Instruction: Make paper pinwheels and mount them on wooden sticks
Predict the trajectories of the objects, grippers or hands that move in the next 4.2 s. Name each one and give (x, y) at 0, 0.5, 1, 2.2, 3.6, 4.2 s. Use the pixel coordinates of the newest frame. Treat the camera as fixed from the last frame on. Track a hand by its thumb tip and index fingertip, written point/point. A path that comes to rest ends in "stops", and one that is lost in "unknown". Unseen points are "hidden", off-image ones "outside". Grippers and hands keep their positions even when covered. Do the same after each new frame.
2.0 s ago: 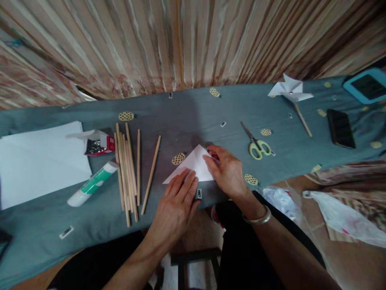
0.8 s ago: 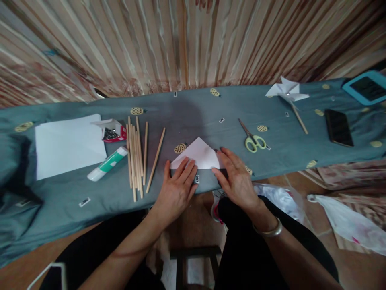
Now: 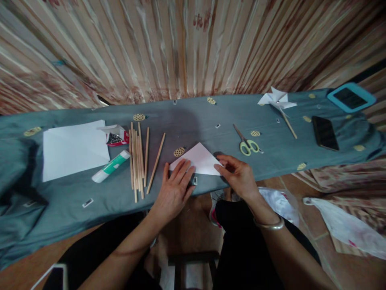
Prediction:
square sheet of white paper: (198, 160) (200, 164) (205, 167) (188, 170) (186, 165) (186, 166)
left hand: (193, 184)/(195, 168) (186, 169)/(189, 153) (183, 172)/(195, 170) (178, 186)/(177, 169) (187, 194)/(189, 176) (187, 196)/(189, 176)
right hand: (215, 165)/(216, 157) (214, 169)/(214, 158) (220, 160)/(222, 149) (200, 169)/(199, 160) (195, 161)/(195, 154) (195, 162)/(195, 154)

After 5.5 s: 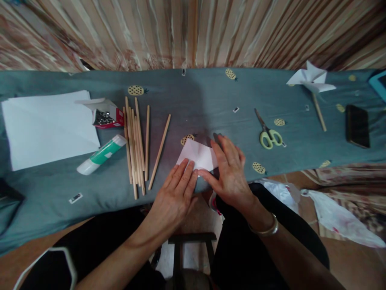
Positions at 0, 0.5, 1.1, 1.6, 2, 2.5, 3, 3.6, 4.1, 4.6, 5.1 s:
square sheet of white paper: (197, 156) (199, 157) (197, 162) (197, 168) (220, 185) (209, 163) (193, 127) (124, 92) (157, 110) (165, 114) (164, 117)
green-handled scissors: (267, 133) (267, 133) (267, 133) (267, 133) (267, 133) (267, 131) (256, 131) (237, 184) (220, 193) stops
left hand: (195, 193)/(199, 173) (191, 194)/(200, 176) (165, 213)/(172, 197) (165, 215)/(171, 200) (188, 218)/(168, 166) (197, 176)/(190, 166) (166, 141)/(160, 134) (100, 122)/(97, 122) (126, 132)/(123, 135) (140, 135)/(133, 140) (140, 138)/(135, 139)
right hand: (199, 171)/(210, 141) (225, 159)/(233, 138) (238, 155)/(231, 140) (220, 168)/(217, 164) (245, 165)/(245, 163) (272, 138)/(269, 129) (262, 133)/(260, 131) (251, 204)/(211, 176) (228, 224)/(194, 187) (230, 225)/(198, 188) (223, 224)/(196, 189)

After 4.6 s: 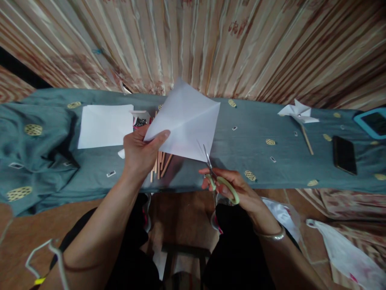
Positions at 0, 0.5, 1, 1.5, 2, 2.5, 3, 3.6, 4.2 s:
square sheet of white paper: (186, 122) (185, 124) (185, 125) (184, 126) (184, 126) (188, 131) (191, 135) (193, 136) (194, 137)
left hand: (170, 132)/(165, 135) (170, 134)/(165, 135) (169, 134)/(164, 135) (168, 134)/(163, 136) (167, 135)/(163, 136) (170, 138)/(168, 137) (174, 140)/(171, 142) (175, 141)/(172, 141) (177, 143)/(175, 141)
right hand: (217, 190)/(200, 174) (213, 191)/(198, 174) (211, 193)/(197, 177) (206, 194)/(197, 177) (205, 195)/(197, 178) (210, 192)/(198, 178) stops

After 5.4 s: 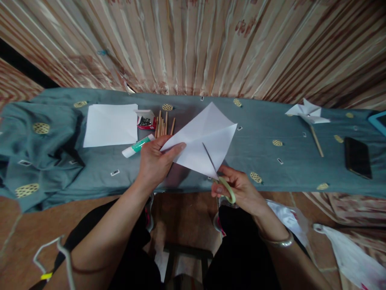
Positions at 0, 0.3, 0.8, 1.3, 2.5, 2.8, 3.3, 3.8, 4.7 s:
square sheet of white paper: (203, 139) (203, 139) (198, 147) (217, 159) (194, 121) (195, 123) (196, 123) (197, 123) (196, 126)
green-handled scissors: (219, 177) (219, 178) (277, 156) (252, 158) (214, 184) stops
left hand: (186, 146)/(182, 145) (187, 145)/(183, 144) (184, 150)/(181, 146) (204, 154)/(192, 132) (199, 144)/(187, 131) (201, 145)/(188, 129) (202, 145)/(190, 130) (202, 145)/(192, 133) (202, 147)/(193, 132)
right hand: (211, 188)/(206, 174) (213, 189)/(204, 175) (258, 169)/(260, 151) (238, 164)/(244, 150) (206, 195)/(201, 186) (208, 194)/(200, 184) (208, 194)/(200, 184) (207, 193)/(200, 184) (205, 192)/(202, 183)

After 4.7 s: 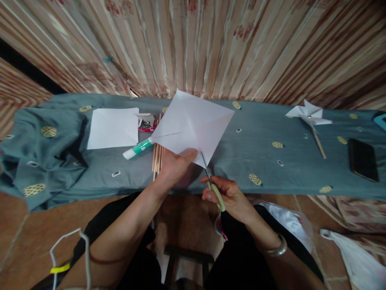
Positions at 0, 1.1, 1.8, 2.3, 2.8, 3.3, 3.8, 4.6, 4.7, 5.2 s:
square sheet of white paper: (193, 129) (199, 134) (202, 137) (204, 138) (205, 140) (203, 139) (198, 139) (227, 141) (225, 139) (193, 131)
green-handled scissors: (212, 183) (212, 181) (214, 180) (214, 180) (214, 179) (214, 180) (259, 162) (260, 153) (259, 151) (232, 170)
left hand: (199, 149)/(191, 135) (203, 156)/(195, 139) (205, 160)/(201, 154) (206, 162)/(202, 156) (206, 164)/(201, 158) (206, 161)/(200, 155) (195, 159)/(192, 150) (208, 155)/(209, 152) (209, 153)/(209, 152) (200, 145)/(190, 130)
right hand: (202, 193)/(200, 184) (203, 191)/(201, 182) (203, 192)/(202, 183) (204, 191)/(205, 188) (204, 191)/(206, 187) (203, 190)/(202, 184) (247, 167)/(243, 163) (240, 152)/(245, 151) (238, 152)/(242, 151) (227, 168)/(216, 168)

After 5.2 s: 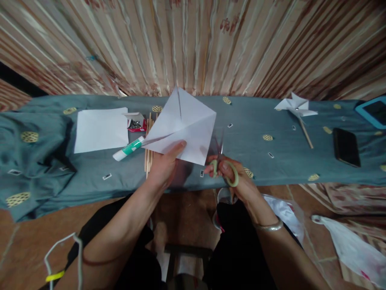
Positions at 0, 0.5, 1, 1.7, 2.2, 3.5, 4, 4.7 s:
square sheet of white paper: (183, 129) (177, 126) (181, 128) (179, 128) (183, 131) (192, 139) (193, 140) (195, 142)
green-handled scissors: (223, 165) (208, 183) (208, 182) (207, 182) (206, 180) (207, 178) stops
left hand: (189, 142)/(180, 128) (185, 143)/(174, 128) (186, 146)/(176, 130) (184, 147)/(176, 132) (187, 150)/(179, 136) (194, 157)/(186, 146) (194, 157)/(186, 146) (196, 157)/(191, 148)
right hand: (218, 163)/(208, 164) (206, 193)/(195, 188) (206, 192)/(195, 187) (200, 194)/(196, 187) (198, 193)/(197, 185) (198, 189)/(197, 184) (198, 188)/(198, 184) (198, 185)/(197, 183)

